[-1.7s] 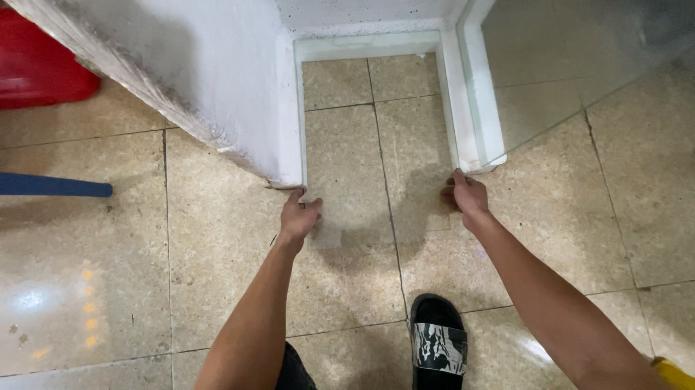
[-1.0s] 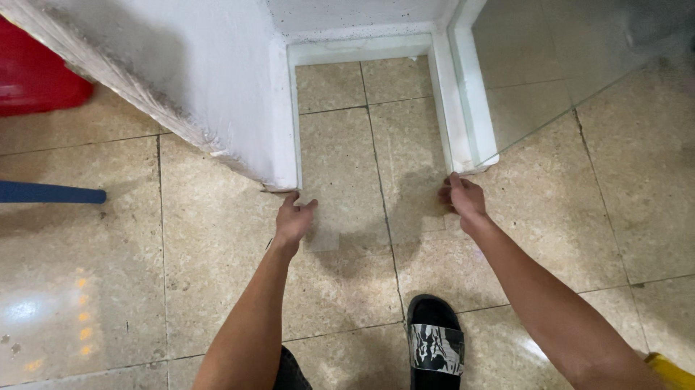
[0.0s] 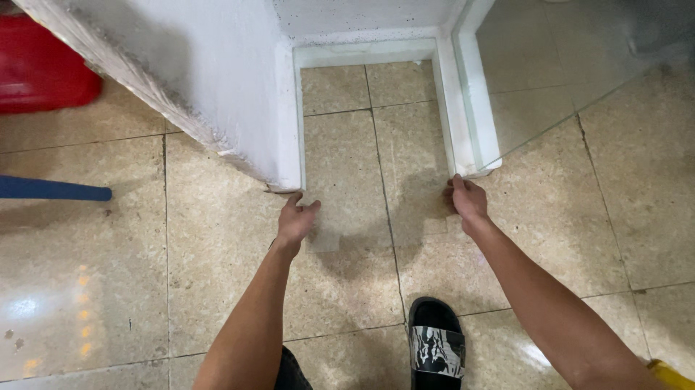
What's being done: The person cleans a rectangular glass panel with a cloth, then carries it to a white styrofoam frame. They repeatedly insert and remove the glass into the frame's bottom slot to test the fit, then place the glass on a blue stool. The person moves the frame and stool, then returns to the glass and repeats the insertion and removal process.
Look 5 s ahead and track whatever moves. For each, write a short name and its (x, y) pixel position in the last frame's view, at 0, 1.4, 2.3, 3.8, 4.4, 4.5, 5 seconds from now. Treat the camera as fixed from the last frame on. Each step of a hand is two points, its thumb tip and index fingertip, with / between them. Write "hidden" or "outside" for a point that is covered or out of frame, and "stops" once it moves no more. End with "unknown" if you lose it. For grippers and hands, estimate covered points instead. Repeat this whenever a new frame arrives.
left hand: (318, 203)/(301, 194) (319, 205)/(303, 201) (318, 186)/(314, 218) unknown
right hand: (457, 177)/(447, 184) (453, 177)/(444, 186) (469, 200)/(460, 217) unknown

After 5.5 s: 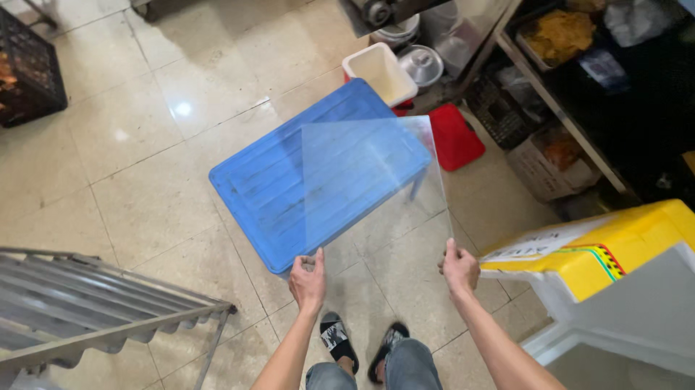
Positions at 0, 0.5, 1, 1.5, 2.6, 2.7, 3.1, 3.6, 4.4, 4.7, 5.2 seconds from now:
large clear glass panel: (376, 203) (328, 160) (329, 158) (332, 159) hidden hidden hidden hidden hidden hidden hidden
left hand: (320, 250)/(312, 264) (316, 207)/(302, 221) (321, 206)/(307, 220) (327, 207)/(311, 219) outside outside outside outside outside outside outside
right hand: (450, 240)/(444, 257) (390, 159)/(396, 174) (392, 164)/(399, 161) (391, 168)/(400, 156) outside outside outside outside outside outside outside

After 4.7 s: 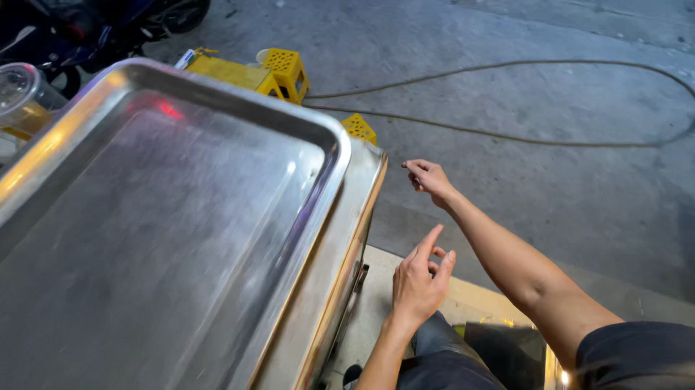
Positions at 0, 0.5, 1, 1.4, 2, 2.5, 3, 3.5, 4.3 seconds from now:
smaller clear glass panel: hidden (231, 81) (231, 81) (231, 81) (231, 81) (231, 81) (230, 77) (230, 65) (345, 88)
left hand: (452, 256)/(440, 227) (418, 99)/(414, 102) (361, 73)/(360, 74) (336, 59)/(341, 61) (310, 28)/(314, 30) (274, 31)/(271, 36) (262, 42)/(261, 47) (272, 44)/(271, 51) (386, 66)/(381, 76)
right hand: (408, 161)/(402, 166) (405, 79)/(400, 86) (399, 14)/(394, 21) (369, 7)/(365, 16) (296, 22)/(294, 30) (257, 57)/(260, 64) (248, 66)/(250, 67) (240, 54)/(234, 60) (333, 78)/(332, 89)

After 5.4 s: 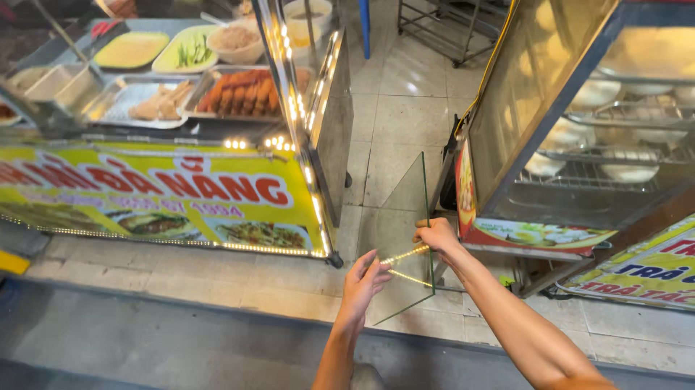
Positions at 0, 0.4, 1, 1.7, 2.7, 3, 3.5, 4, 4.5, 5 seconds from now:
smaller clear glass panel: (400, 238) (397, 149) (387, 38) outside outside outside outside outside outside outside
left hand: (376, 260)/(376, 250) (387, 130)/(389, 132) outside outside outside outside outside outside outside outside
right hand: (417, 232)/(415, 223) (408, 135)/(404, 137) (395, 7)/(397, 14) outside outside outside outside outside outside outside

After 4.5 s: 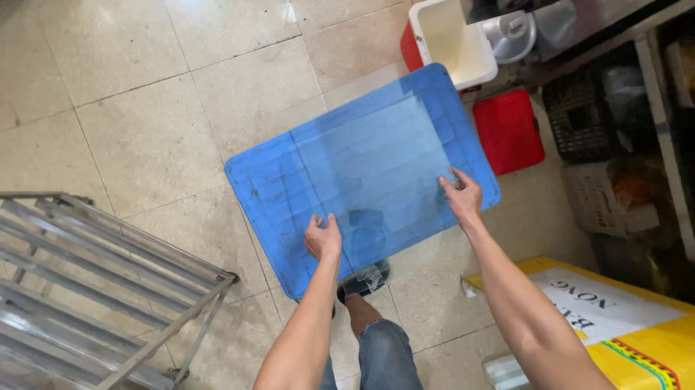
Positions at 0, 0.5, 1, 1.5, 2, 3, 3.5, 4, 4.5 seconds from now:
smaller clear glass panel: (382, 184) (377, 179) (380, 180) (377, 179) (376, 180) (368, 189) (367, 190) (388, 208) (385, 194)
left hand: (331, 215)/(313, 213) (339, 203)/(318, 208) (342, 203)/(327, 209) (341, 207)/(323, 207) (337, 210)/(320, 207) (310, 186)/(312, 202) (313, 166)/(314, 189) (399, 165)/(387, 150) (384, 153)/(376, 135)
right hand: (440, 179)/(450, 169) (436, 169)/(446, 155) (438, 170)/(449, 156) (435, 172)/(447, 155) (440, 171)/(449, 157) (425, 191)/(437, 178) (433, 201)/(436, 199) (403, 277)/(412, 275) (398, 261)/(404, 261)

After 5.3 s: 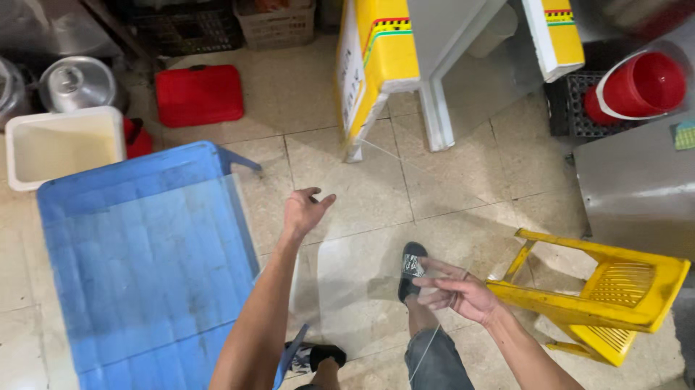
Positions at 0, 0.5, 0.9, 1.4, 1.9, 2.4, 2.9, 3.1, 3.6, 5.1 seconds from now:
smaller clear glass panel: (375, 255) (553, 141) (615, 111) (301, 238) (50, 352) (80, 383) outside outside outside (354, 277)
yellow-taped white styrofoam frame: (445, 54) (445, 54) (445, 54) (445, 54) (445, 54) (445, 54) (445, 54) (445, 54) (445, 54) outside
left hand: (333, 198)/(317, 190) (435, 143)/(413, 130) (459, 116)/(424, 106) (236, 244)/(231, 261) (123, 335)/(129, 350) (173, 383)/outside outside outside outside (288, 48)/(268, 38)
right hand: (438, 279)/(421, 255) (532, 221)/(512, 201) (591, 199)/(564, 175) (386, 186)/(365, 179) (232, 244)/(246, 230) (210, 255)/(214, 235) (181, 279)/(170, 258) (175, 284)/(162, 263) (177, 289)/(160, 269) (380, 53)/(396, 22)

